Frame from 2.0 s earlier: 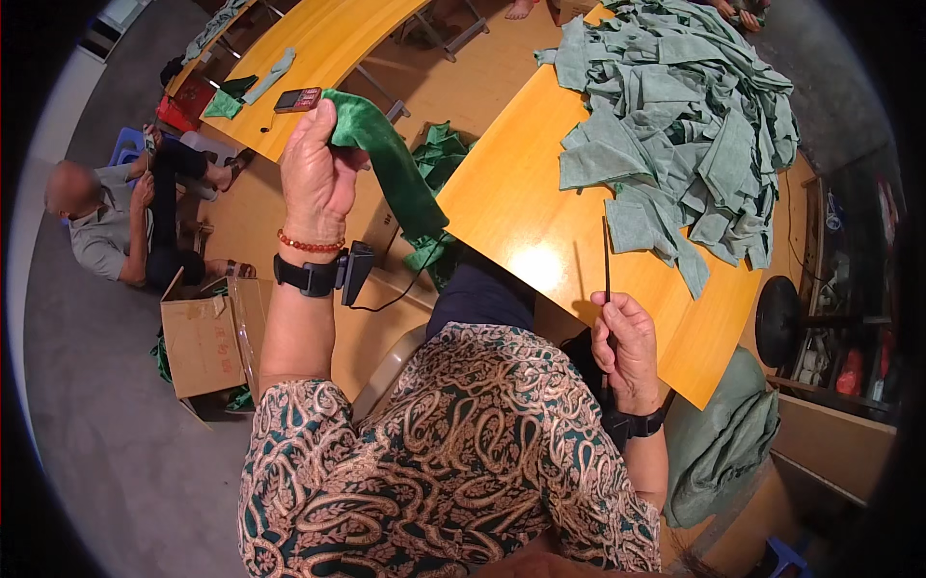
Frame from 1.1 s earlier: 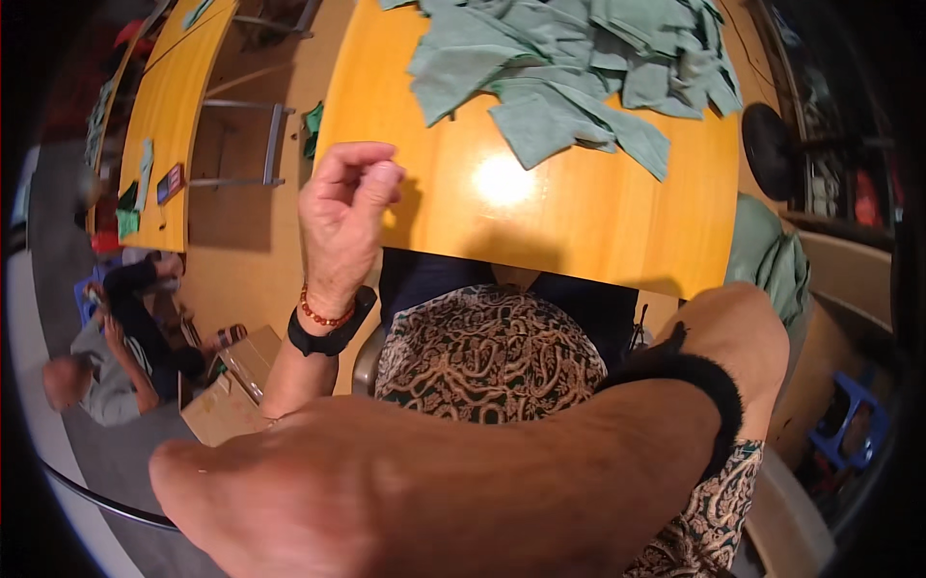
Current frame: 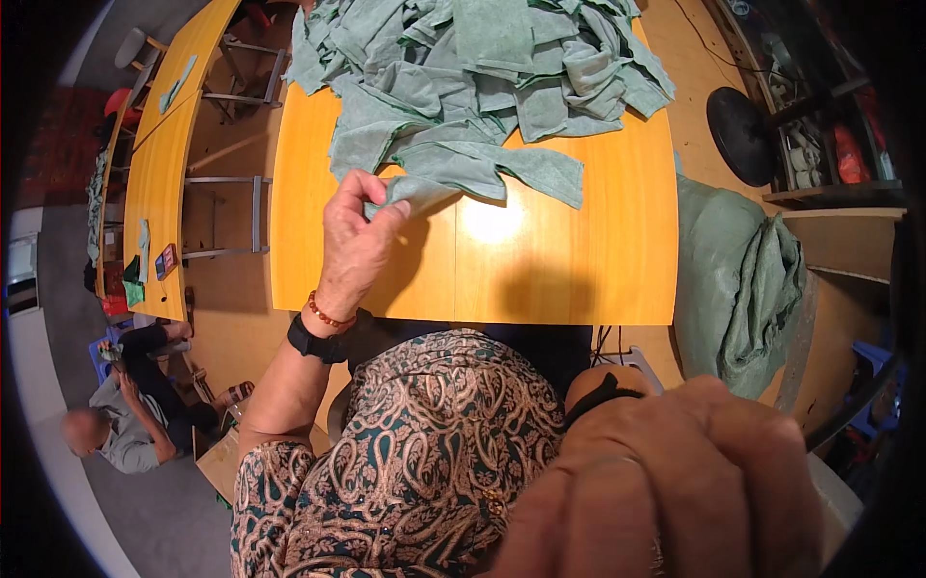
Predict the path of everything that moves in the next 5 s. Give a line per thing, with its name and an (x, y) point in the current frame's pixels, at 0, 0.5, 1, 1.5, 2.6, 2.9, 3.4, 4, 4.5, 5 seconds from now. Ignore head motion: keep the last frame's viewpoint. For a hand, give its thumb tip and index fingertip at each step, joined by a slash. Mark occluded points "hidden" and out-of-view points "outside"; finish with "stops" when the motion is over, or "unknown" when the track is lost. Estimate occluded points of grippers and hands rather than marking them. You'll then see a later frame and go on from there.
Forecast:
thin black stick: (839, 416) (626, 268) (541, 228) (465, 152) (495, 185) (499, 200) (529, 218) (539, 212) (541, 194) (462, 272)
green velvet fabric sleeve with grey-green backing: (451, 173) (420, 199) (431, 224) (430, 241) (421, 213) (431, 214) (456, 217) (446, 211) (419, 211) (406, 221)
left hand: (402, 206)/(382, 202) (386, 254)/(377, 239) (403, 306)/(425, 273) (404, 281)/(407, 259) (409, 236)/(432, 187) (417, 228)/(437, 189) (438, 191)/(446, 174) (418, 185)/(414, 189) (394, 192)/(393, 192) (379, 206)/(379, 201)
right hand: (785, 511)/(752, 558) (745, 522)/(714, 555) (509, 241)/(506, 220) (462, 187)/(475, 182) (469, 216)/(472, 204) (471, 225)/(474, 210) (500, 250)/(501, 233) (508, 243)/(508, 225) (512, 220)/(512, 207) (477, 287)/(465, 262)

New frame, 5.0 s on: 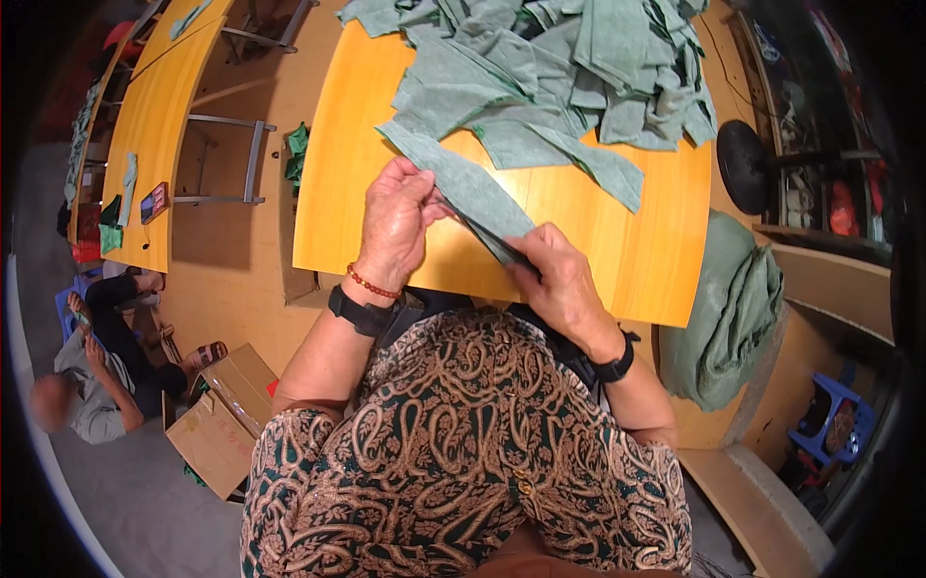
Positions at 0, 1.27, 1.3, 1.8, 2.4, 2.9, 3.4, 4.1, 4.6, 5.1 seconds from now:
thin black stick: (506, 249) (482, 205) (481, 204) (532, 191) (540, 206) (538, 202) (533, 202) (511, 195) (519, 186) (504, 193)
green velvet fabric sleeve with grey-green backing: (470, 191) (460, 194) (459, 195) (484, 219) (487, 222) (482, 227) (479, 231) (467, 215) (471, 218) (482, 235)
left hand: (429, 171)/(430, 165) (412, 167)/(415, 174) (412, 169)/(415, 175) (414, 170)/(424, 151) (460, 179)/(438, 162) (437, 166)/(416, 160) (421, 166)/(397, 164) (443, 161)/(419, 159) (443, 192)/(425, 175) (460, 213)/(462, 217)
right hand: (517, 266)/(512, 240) (486, 248)/(496, 215) (490, 242)/(497, 212) (538, 231)/(507, 215) (534, 240)/(514, 229) (530, 234)/(518, 233) (523, 233)/(506, 228) (488, 226)/(486, 222) (494, 214)/(492, 215) (477, 225)/(479, 225)

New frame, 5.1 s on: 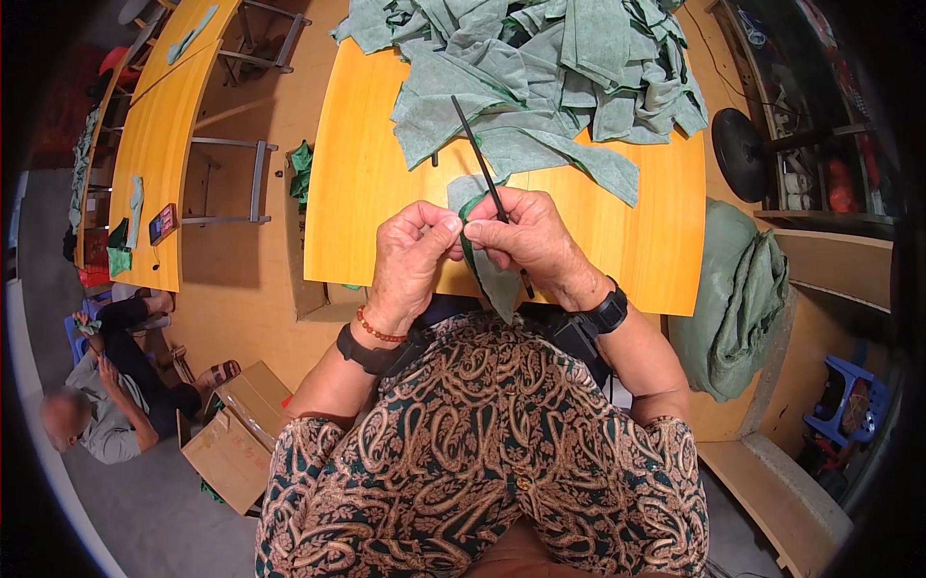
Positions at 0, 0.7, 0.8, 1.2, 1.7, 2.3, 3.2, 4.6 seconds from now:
thin black stick: (495, 197) (503, 194) (505, 195) (484, 200) (546, 189) (523, 248) (522, 252) (540, 253)
green velvet fabric sleeve with grey-green backing: (476, 238) (474, 242) (472, 243) (463, 222) (444, 192) (449, 208) (455, 218) (458, 200)
left hand: (453, 218)/(456, 223) (465, 222)/(458, 220) (463, 223)/(455, 217) (463, 222)/(448, 200) (432, 199)/(440, 186) (438, 199)/(439, 182) (451, 199)/(454, 198) (441, 173)/(436, 173)
right hand: (470, 229)/(473, 229) (480, 222)/(479, 226) (478, 222)/(479, 228) (466, 233)/(472, 237) (538, 207)/(522, 229) (532, 258)/(513, 241) (535, 265)/(516, 253) (552, 263)/(525, 238)

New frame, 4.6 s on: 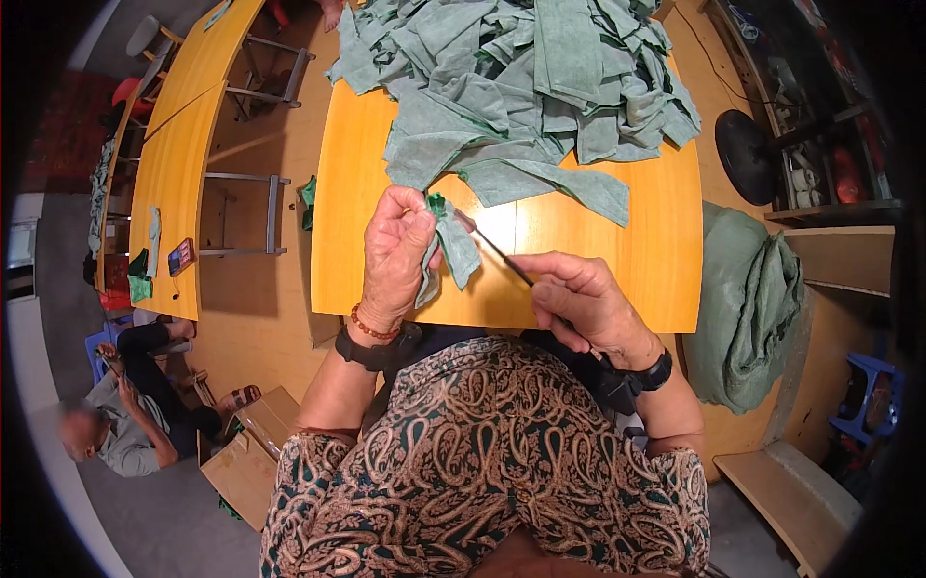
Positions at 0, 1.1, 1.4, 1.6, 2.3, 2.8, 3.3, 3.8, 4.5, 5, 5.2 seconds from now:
thin black stick: (528, 280) (506, 281) (511, 287) (502, 285) (494, 267) (502, 272) (513, 271) (504, 285) (514, 276) stops
green velvet fabric sleeve with grey-green backing: (446, 234) (438, 227) (440, 229) (438, 228) (450, 230) (469, 237) (463, 246) stops
left hand: (427, 210)/(424, 210) (430, 219)/(415, 209) (429, 215)/(421, 207) (418, 217)/(419, 211) (427, 216)/(447, 209) (474, 243)/(481, 228) (452, 216)/(447, 213) (470, 236)/(471, 228) (461, 240)/(474, 231) (446, 240)/(456, 224) (466, 250)/(471, 239)
right hand: (540, 289)/(514, 267) (507, 282)/(488, 262) (523, 294)/(500, 279) (513, 291)/(491, 276) (498, 268)/(479, 258) (508, 268)/(494, 265) (533, 277)/(519, 274) (519, 286)/(504, 283) (528, 285)/(515, 277) (538, 287)/(519, 288) (529, 280)/(509, 278)

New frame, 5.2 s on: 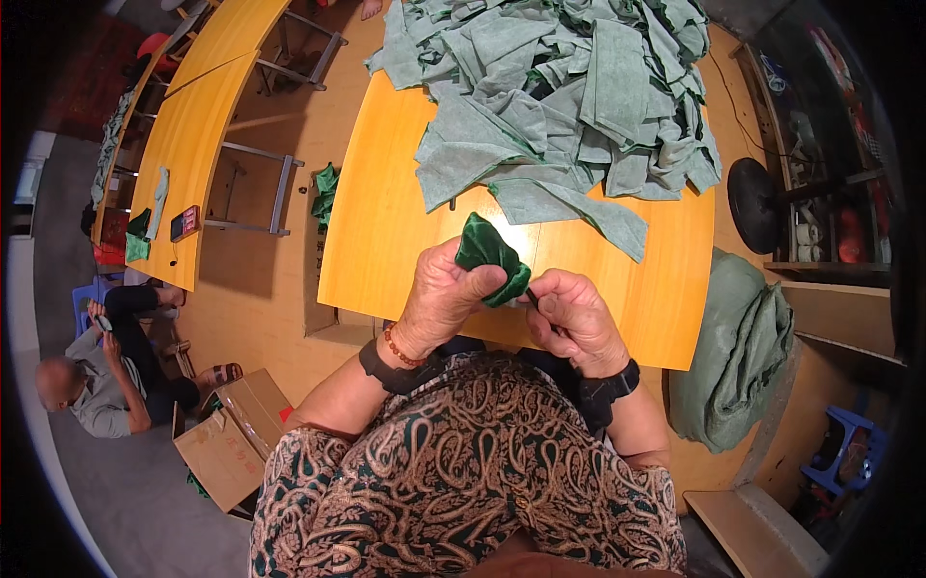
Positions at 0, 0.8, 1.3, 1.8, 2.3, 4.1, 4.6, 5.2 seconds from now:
thin black stick: (531, 296) (528, 296) (521, 294) (534, 256) (549, 246) (540, 287) (548, 280) (535, 299)
green velvet fabric sleeve with grey-green backing: (495, 263) (490, 261) (476, 246) (491, 247) (509, 259) (516, 257) (489, 256) (492, 249)
left hand: (495, 263)/(498, 253) (480, 252)/(483, 248) (453, 218)/(465, 210) (456, 204)/(469, 184) (478, 242)/(484, 208) (497, 260)/(497, 244) (469, 229)/(480, 225) (481, 237)/(474, 228)
right hand: (548, 300)/(529, 296) (541, 305)/(527, 301) (533, 304)/(521, 299) (518, 282)/(520, 266) (545, 277)/(548, 277) (520, 299)/(519, 276) (550, 297)/(530, 275) (538, 311)/(516, 283)

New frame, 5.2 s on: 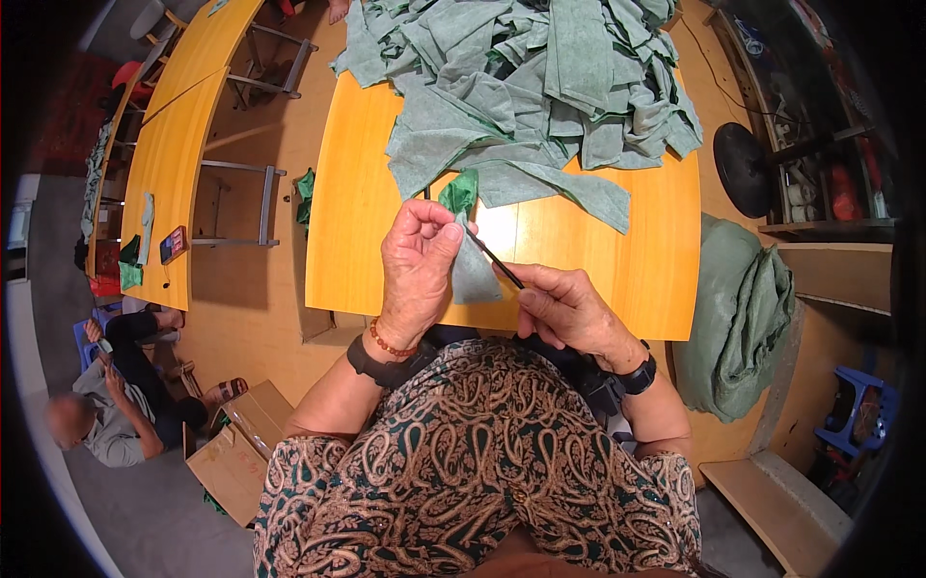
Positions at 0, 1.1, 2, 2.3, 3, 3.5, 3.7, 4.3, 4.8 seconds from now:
thin black stick: (518, 282) (489, 265) (495, 270) (511, 278) (518, 282) (514, 280) (517, 281) (508, 287) (529, 284)
green velvet fabric sleeve with grey-green backing: (467, 234) (445, 236) (456, 243) (460, 244) (446, 250) (465, 221) (466, 219) (469, 234) (448, 211)
left hand: (454, 224)/(446, 216) (411, 215)/(418, 217) (445, 220)/(434, 210) (439, 234)/(443, 194) (446, 221)/(446, 202) (451, 225)/(448, 209) (452, 219)/(448, 203) (451, 219)/(464, 210) (439, 210)/(442, 193)
right hand: (523, 294)/(497, 267) (493, 270)/(466, 268) (500, 282)/(478, 277) (521, 279)/(497, 282) (530, 293)/(503, 275) (521, 289)/(497, 272) (525, 286)/(502, 272) (516, 291)/(490, 276) (537, 293)/(513, 272)

